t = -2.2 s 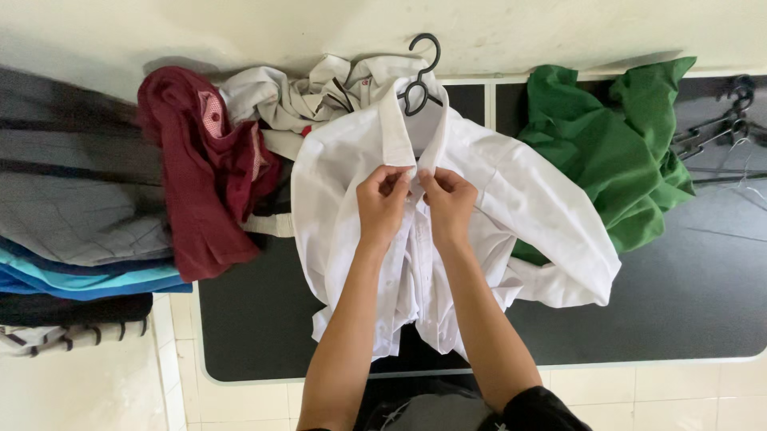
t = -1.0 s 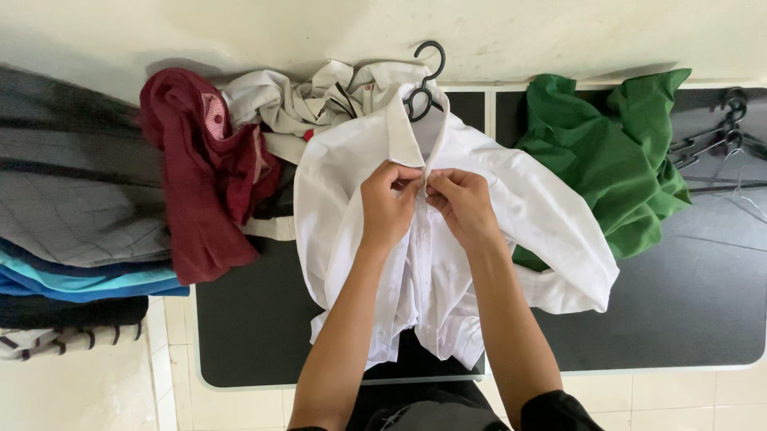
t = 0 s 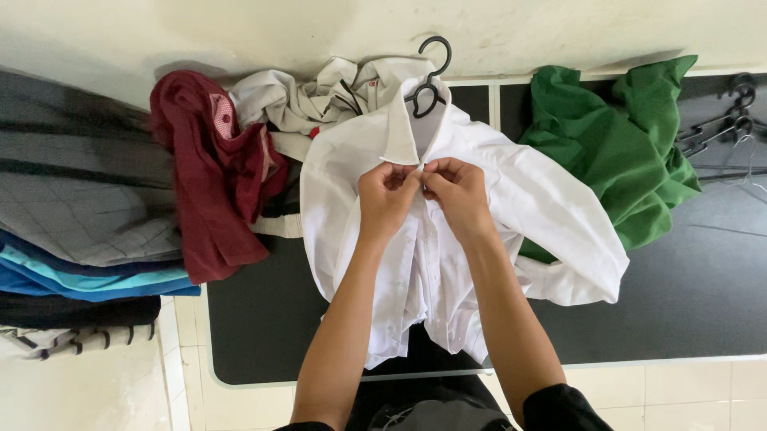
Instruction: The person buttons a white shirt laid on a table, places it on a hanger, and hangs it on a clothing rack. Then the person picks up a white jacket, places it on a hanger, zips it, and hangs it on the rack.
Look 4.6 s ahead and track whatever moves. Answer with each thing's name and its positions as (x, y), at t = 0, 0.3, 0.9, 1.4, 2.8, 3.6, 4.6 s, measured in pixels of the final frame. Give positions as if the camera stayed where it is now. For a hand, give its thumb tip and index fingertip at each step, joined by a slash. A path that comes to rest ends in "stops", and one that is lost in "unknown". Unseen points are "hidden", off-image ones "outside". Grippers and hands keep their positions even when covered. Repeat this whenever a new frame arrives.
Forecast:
left hand: (418, 172)/(417, 173) (413, 168)/(418, 169) (412, 198)/(407, 190) (422, 196)/(416, 192) (405, 201)/(406, 200) (422, 212)/(416, 204) (403, 215)/(406, 213)
right hand: (425, 172)/(425, 172) (425, 175)/(424, 174) (427, 196)/(444, 178) (437, 188)/(442, 190) (418, 203)/(414, 204) (425, 203)/(420, 209) (429, 199)/(430, 197)

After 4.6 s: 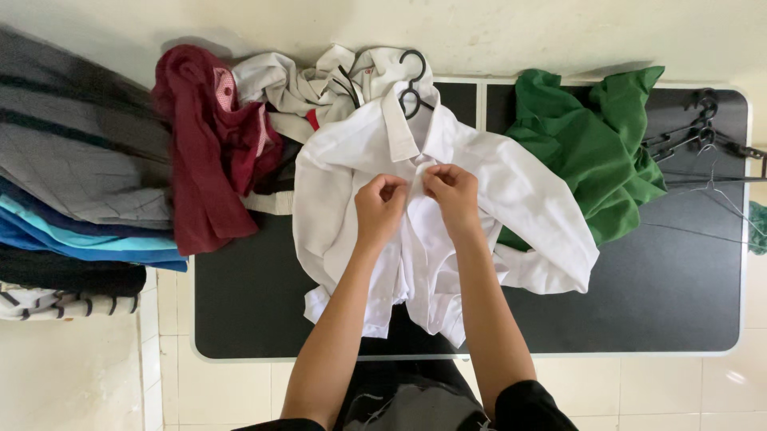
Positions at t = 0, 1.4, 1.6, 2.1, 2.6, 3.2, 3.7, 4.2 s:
left hand: (401, 189)/(404, 188) (406, 230)/(411, 222) (413, 236)/(417, 228) (419, 243)/(424, 236) (416, 236)/(421, 228) (419, 235)/(426, 225) (418, 233)/(421, 230) (420, 236)/(425, 231)
right hand: (427, 173)/(427, 172) (425, 233)/(422, 235) (425, 235)/(423, 235) (430, 239)/(428, 238) (436, 235)/(426, 236) stops

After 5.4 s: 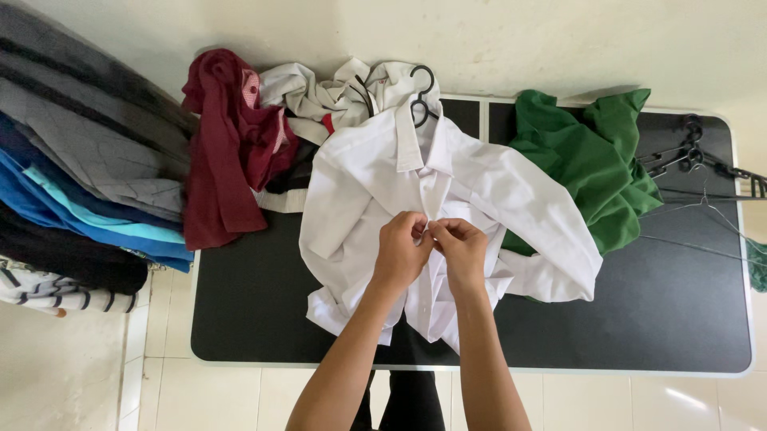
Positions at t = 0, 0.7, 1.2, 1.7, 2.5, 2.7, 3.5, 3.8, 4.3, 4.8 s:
white button-up shirt: (430, 215) (428, 212) (426, 218) (433, 226) (429, 236) (431, 236) (423, 232) stops
left hand: (431, 228)/(426, 223) (426, 220)/(424, 219) (418, 231)/(420, 231) (418, 274)/(416, 273) (412, 279)/(411, 283) (405, 276)/(403, 284) (411, 291)/(415, 286) (411, 290)/(408, 288) (415, 287)/(414, 286) (417, 286)/(416, 287)
right hand: (436, 223)/(434, 226) (433, 221)/(432, 221) (436, 225)/(434, 223) (433, 277)/(448, 269) (430, 291)/(437, 297) (416, 290)/(424, 296) (415, 296)/(413, 292) (422, 291)/(423, 294) (421, 289)/(422, 289) (436, 287)/(426, 291)

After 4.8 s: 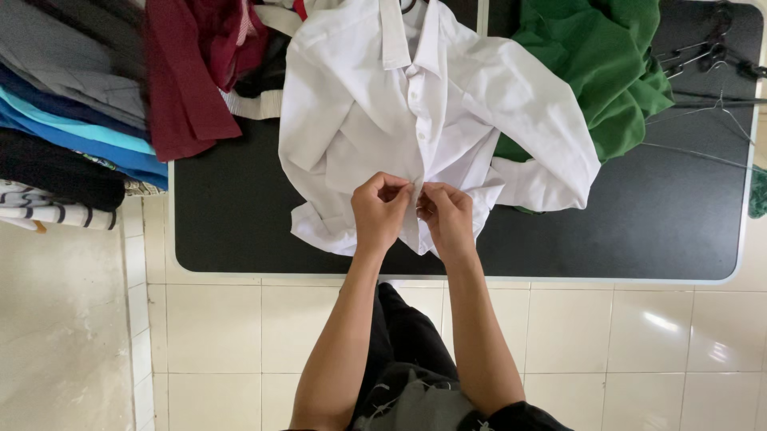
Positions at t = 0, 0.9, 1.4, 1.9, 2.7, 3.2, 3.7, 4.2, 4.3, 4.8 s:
white button-up shirt: (419, 123) (421, 128) (419, 131) (424, 132) (419, 122) (418, 115) (426, 125) (421, 142) (421, 141) (422, 151)
left hand: (410, 184)/(409, 186) (412, 194)/(410, 191) (412, 188)/(413, 190) (397, 198)/(399, 194) (400, 195)/(395, 197) (394, 192)/(390, 192) (419, 201)/(417, 201) (395, 218)/(394, 215) (404, 218)/(402, 214) (418, 220)/(418, 220)
right hand: (431, 187)/(420, 191) (424, 188)/(420, 189) (424, 193)/(425, 192) (436, 153)/(438, 152) (420, 198)/(423, 200) (428, 192)/(423, 194) (430, 200)/(429, 202) (451, 212)/(452, 209) (444, 214)/(443, 210) (425, 223)/(424, 220)

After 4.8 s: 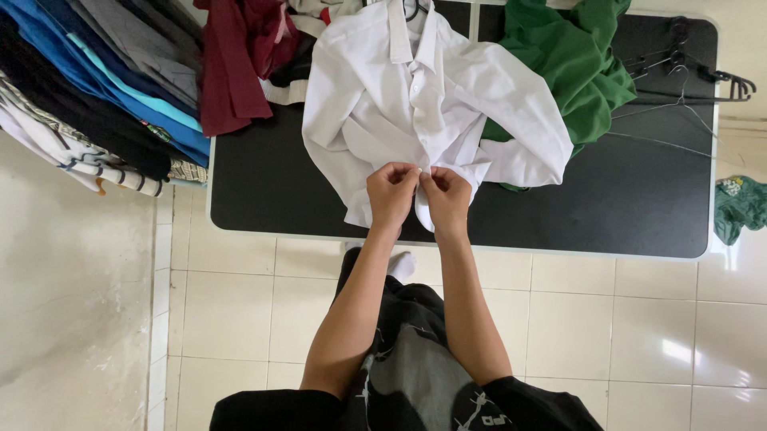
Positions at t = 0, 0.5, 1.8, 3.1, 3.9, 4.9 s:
left hand: (417, 169)/(418, 171) (418, 172)/(419, 170) (418, 163)/(419, 160) (405, 136)/(408, 141) (418, 162)/(423, 157) (402, 152)/(405, 144)
right hand: (423, 173)/(422, 173) (433, 171)/(428, 178) (431, 164)/(432, 162) (420, 156)/(419, 160) (429, 156)/(427, 129) (436, 142)/(433, 136)

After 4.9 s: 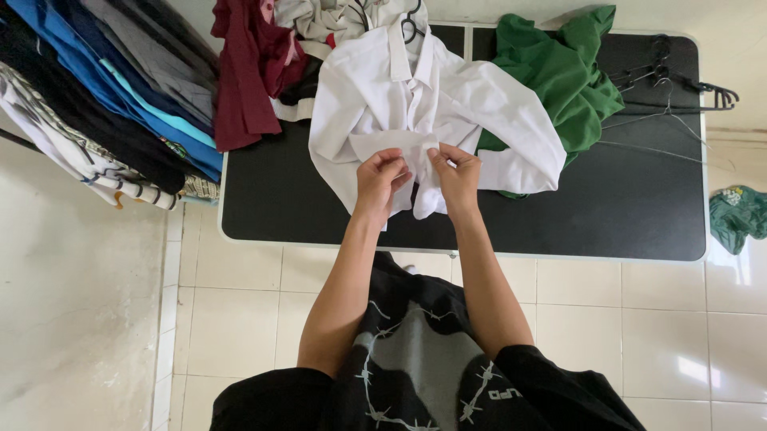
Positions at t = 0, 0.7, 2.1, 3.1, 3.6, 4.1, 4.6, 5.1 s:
left hand: (399, 160)/(401, 153) (393, 186)/(391, 181) (417, 199)/(413, 202) (413, 189)/(412, 189) (422, 175)/(422, 177) (431, 179)/(431, 175) (427, 186)/(429, 178) (431, 178)/(432, 181)
right hand: (429, 148)/(426, 144) (455, 152)/(455, 147) (424, 184)/(425, 181) (437, 185)/(439, 187) (429, 177)/(431, 179) (439, 182)/(434, 182) (436, 183)/(434, 186) (440, 176)/(439, 177)

